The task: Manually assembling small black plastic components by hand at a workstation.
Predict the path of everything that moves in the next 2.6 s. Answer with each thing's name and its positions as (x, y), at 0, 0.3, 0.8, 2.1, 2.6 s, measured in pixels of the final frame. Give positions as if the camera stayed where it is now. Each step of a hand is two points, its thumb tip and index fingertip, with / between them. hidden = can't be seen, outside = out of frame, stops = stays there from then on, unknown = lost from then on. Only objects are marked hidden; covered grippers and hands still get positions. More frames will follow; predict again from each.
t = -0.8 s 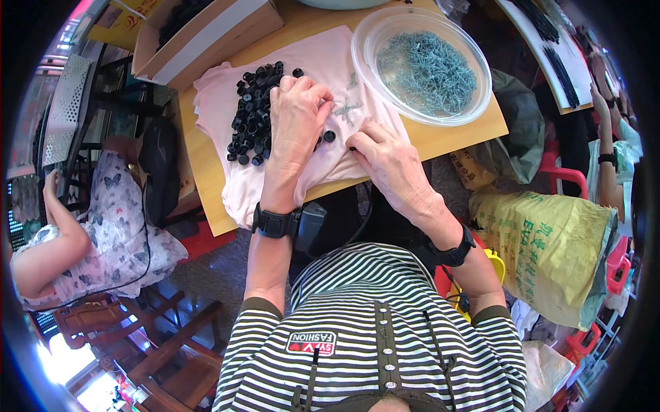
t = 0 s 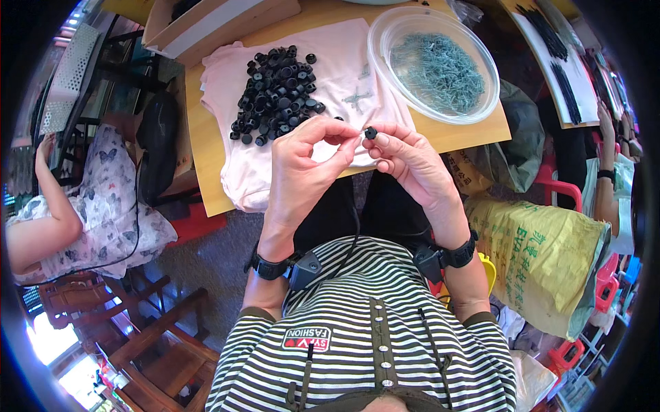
small black plastic plug: (370, 133) (365, 137) (364, 145) (392, 133) (389, 133)
small metal pin: (362, 132) (357, 141) hidden (383, 133) (382, 133)
left hand: (353, 143)/(352, 135) (348, 149)/(351, 140) (349, 153)/(352, 145) (361, 155)/(358, 128) (353, 154)/(349, 131)
right hand: (384, 137)/(368, 127) (379, 140)/(364, 132) (374, 152)/(366, 141) (406, 140)/(391, 128) (403, 137)/(388, 125)

